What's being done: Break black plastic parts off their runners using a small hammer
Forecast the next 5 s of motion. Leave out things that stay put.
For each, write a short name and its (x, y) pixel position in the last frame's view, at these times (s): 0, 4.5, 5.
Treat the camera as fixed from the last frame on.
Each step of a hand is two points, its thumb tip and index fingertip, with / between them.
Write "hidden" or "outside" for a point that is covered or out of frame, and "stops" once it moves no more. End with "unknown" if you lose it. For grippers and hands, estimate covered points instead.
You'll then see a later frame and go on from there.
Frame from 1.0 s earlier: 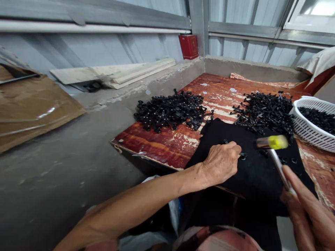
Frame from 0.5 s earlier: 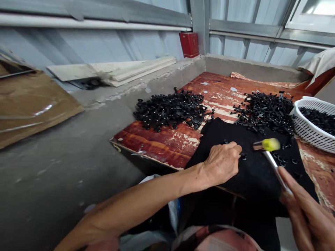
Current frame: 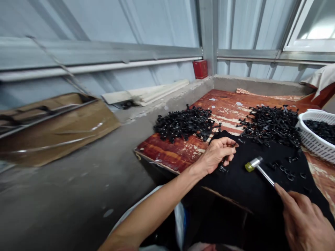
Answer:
left hand: (237, 153)/(237, 149) (261, 150)/(261, 141) (261, 154)/(261, 138)
right hand: (285, 208)/(280, 184) (276, 114)/(280, 108) unknown

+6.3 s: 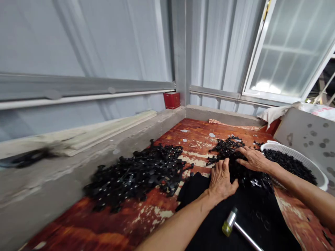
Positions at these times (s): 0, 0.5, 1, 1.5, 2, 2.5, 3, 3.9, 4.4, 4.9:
handful of small black plastic rings: hidden hidden hidden hidden hidden hidden hidden (299, 166) (254, 201) (247, 207)
left hand: (235, 182)/(229, 160) (236, 184)/(234, 166) (236, 183)/(233, 166) (236, 183)/(234, 167) (234, 182)/(236, 170) (232, 181)/(233, 178) (233, 182)/(233, 178) (233, 181)/(233, 174) stops
right hand: (238, 163)/(236, 155) (242, 161)/(241, 150) (275, 176)/(273, 170) (266, 177)/(264, 164) (262, 170)/(261, 162) unknown

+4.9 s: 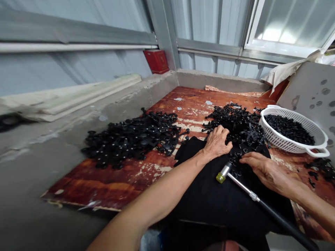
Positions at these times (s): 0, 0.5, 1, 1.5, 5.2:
small hammer with yellow tip: (250, 193) (252, 195) (246, 203) (241, 216) hidden
handful of small black plastic rings: (239, 161) (241, 168) stops
left hand: (228, 141)/(228, 134) (226, 165)/(228, 157) (211, 187)/(221, 178) (221, 200)/(230, 192) (202, 171)/(203, 175)
right hand: (252, 164)/(237, 162) (273, 168)/(258, 166) (247, 173)/(233, 167) (245, 219)/(238, 198) unknown

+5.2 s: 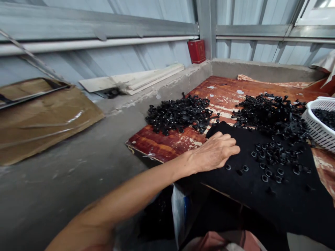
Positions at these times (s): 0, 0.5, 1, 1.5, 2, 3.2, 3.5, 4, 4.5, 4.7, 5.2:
left hand: (231, 152)/(231, 156) (223, 156)/(227, 153) (239, 173)/(239, 171) (212, 169)/(217, 171) (217, 169)/(219, 173) (214, 161)/(214, 159) (221, 154)/(220, 154) (212, 148)/(212, 150) (222, 147)/(221, 150) (217, 146)/(216, 148) (222, 139)/(224, 141)

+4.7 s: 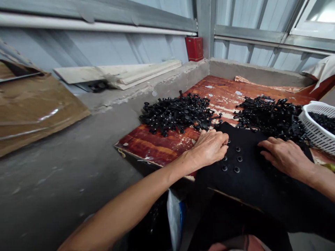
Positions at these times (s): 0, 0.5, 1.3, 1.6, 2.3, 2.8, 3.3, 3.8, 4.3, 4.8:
left hand: (223, 147)/(222, 150) (227, 140)/(229, 142) (231, 134)/(232, 136) (228, 132)/(229, 133) (237, 149)/(239, 151) (231, 136)/(233, 138) (244, 162)/(241, 163) (237, 175)/(233, 173) (233, 170)/(233, 170) (236, 172)/(236, 169)
right hand: (265, 151)/(261, 150) (238, 136)/(233, 138) (238, 135)/(234, 133) (233, 134)/(234, 134) (263, 144)/(261, 145) (241, 138)/(239, 139) (240, 139)/(236, 138) (243, 149)/(237, 146) (253, 146)/(248, 143) (290, 198)/(277, 193)

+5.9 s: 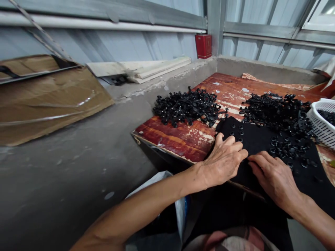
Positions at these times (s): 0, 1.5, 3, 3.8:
left hand: (238, 158)/(240, 161) (238, 149)/(237, 150) (212, 134)/(214, 134) (211, 136)/(214, 136)
right hand: (252, 163)/(249, 163) (269, 155)/(263, 151) (258, 156)/(247, 154) (279, 154)/(271, 153)

